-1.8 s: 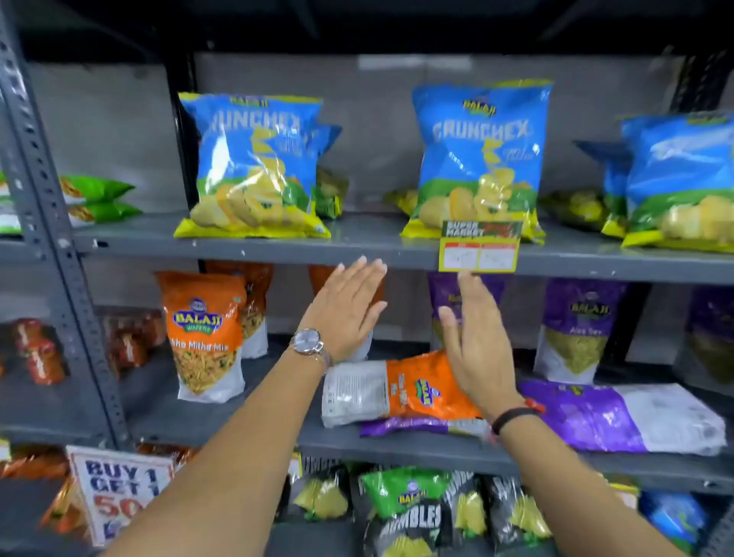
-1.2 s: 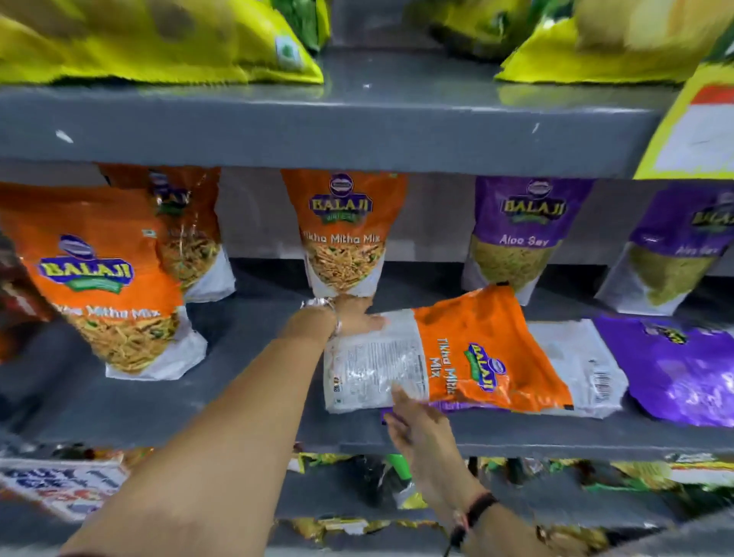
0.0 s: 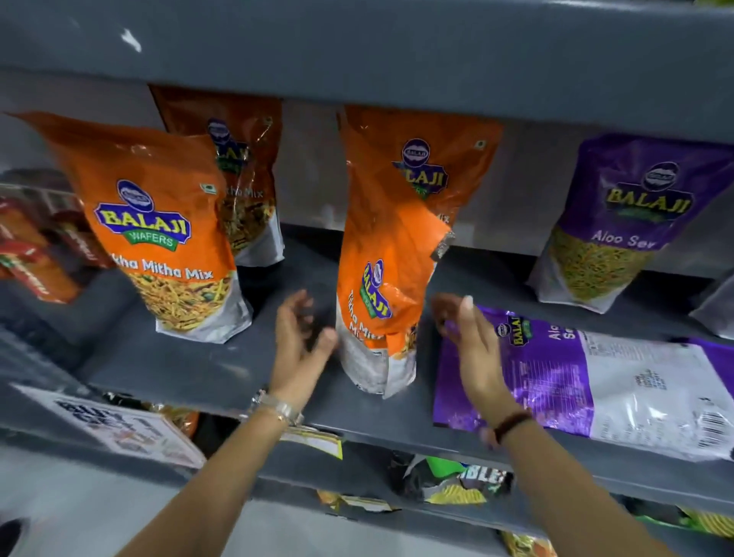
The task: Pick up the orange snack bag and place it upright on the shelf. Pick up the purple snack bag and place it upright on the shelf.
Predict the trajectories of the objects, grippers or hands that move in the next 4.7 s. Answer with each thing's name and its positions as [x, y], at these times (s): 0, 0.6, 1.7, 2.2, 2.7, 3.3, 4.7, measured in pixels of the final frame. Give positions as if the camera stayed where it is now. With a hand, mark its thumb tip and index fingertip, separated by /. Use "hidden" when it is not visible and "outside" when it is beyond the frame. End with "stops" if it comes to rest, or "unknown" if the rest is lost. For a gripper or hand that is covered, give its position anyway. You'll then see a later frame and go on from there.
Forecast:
orange Balaji Tikha Mitha Mix bag: [384, 289] [376, 260] [340, 260] stops
purple Balaji Aloo Sev bag: [585, 385] [585, 385] [591, 389] [657, 328] [662, 295] [682, 298] [659, 291]
left hand: [347, 323]/[311, 288] [346, 343]/[318, 295] [588, 426]/[595, 453] [590, 336]/[613, 353] [605, 372]/[565, 321] [680, 414]/[577, 341] outside
right hand: [465, 296]/[429, 295] [389, 338]/[415, 289] [653, 361]/[604, 336] [681, 388]/[653, 349] [624, 406]/[641, 345] [715, 341]/[635, 323] outside

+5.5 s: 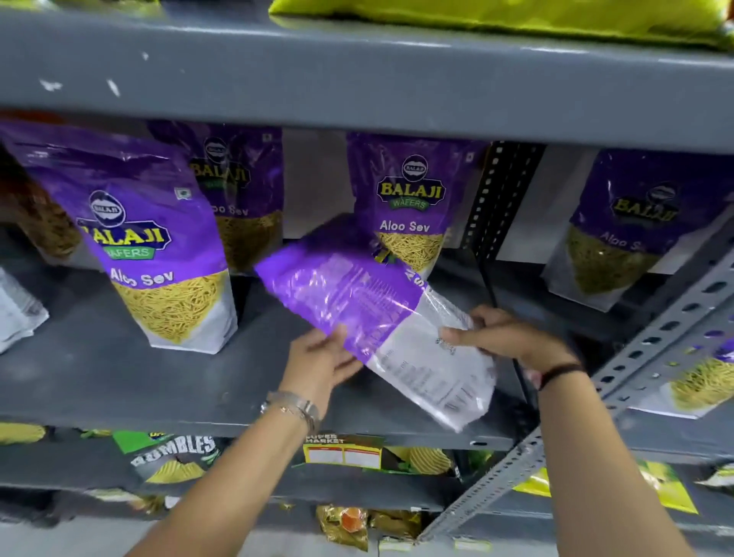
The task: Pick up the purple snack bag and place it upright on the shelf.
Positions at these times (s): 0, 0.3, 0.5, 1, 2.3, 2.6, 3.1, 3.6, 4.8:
purple Balaji Aloo Sev bag: [140, 241] [140, 241] [140, 241] [140, 241] [140, 241] [140, 241] [140, 241] [140, 241] [194, 266]
purple Balaji Aloo Sev bag: [384, 322] [402, 262] [385, 267] [419, 280] [408, 260] [411, 271] [416, 276] [444, 279] [444, 279]
left hand: [348, 325]/[356, 324] [346, 250]/[370, 265] [358, 304]/[353, 291] [371, 332]/[334, 289] [365, 361]/[348, 330] [366, 373]/[350, 340] [368, 378]/[347, 336] [164, 337]/[114, 305] [178, 370]/[168, 333]
right hand: [437, 333]/[450, 329] [402, 337]/[430, 319] [395, 360]/[430, 321] [448, 352]/[439, 349] [417, 371]/[430, 335] [424, 386]/[439, 355] [425, 391]/[455, 352] [254, 355]/[275, 315] [222, 376]/[249, 333]

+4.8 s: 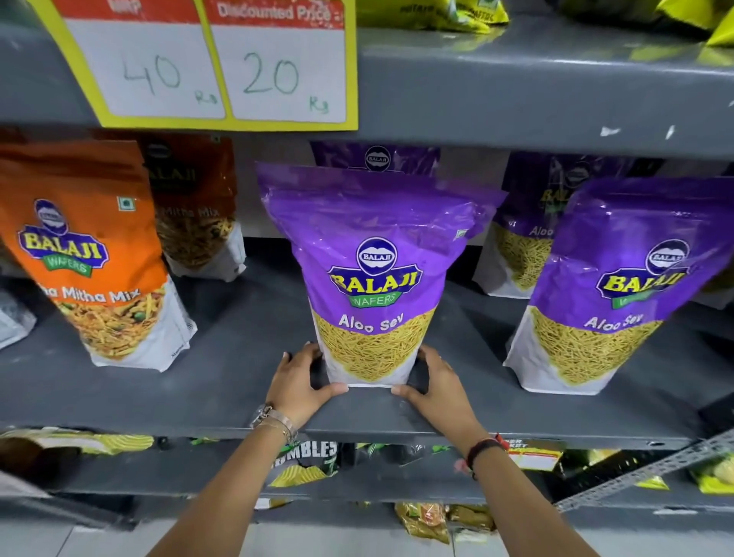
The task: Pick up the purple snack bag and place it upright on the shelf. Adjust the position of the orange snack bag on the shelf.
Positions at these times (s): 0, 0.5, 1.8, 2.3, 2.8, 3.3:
orange Balaji Tikha Mitha Mix bag: [86, 258] [86, 258] [160, 266] [161, 269] [145, 271] [145, 271]
orange Balaji Tikha Mitha Mix bag: [11, 318] [11, 318] [11, 318] [11, 318] [11, 318] outside
left hand: [351, 381]/[325, 345] [348, 382]/[324, 340] [139, 376]/[129, 333] [135, 378]/[126, 332] outside outside
right hand: [392, 387]/[407, 343] [389, 395]/[412, 344] [169, 380]/[206, 335] [161, 384]/[212, 332] outside/[6, 329] outside/[19, 301]

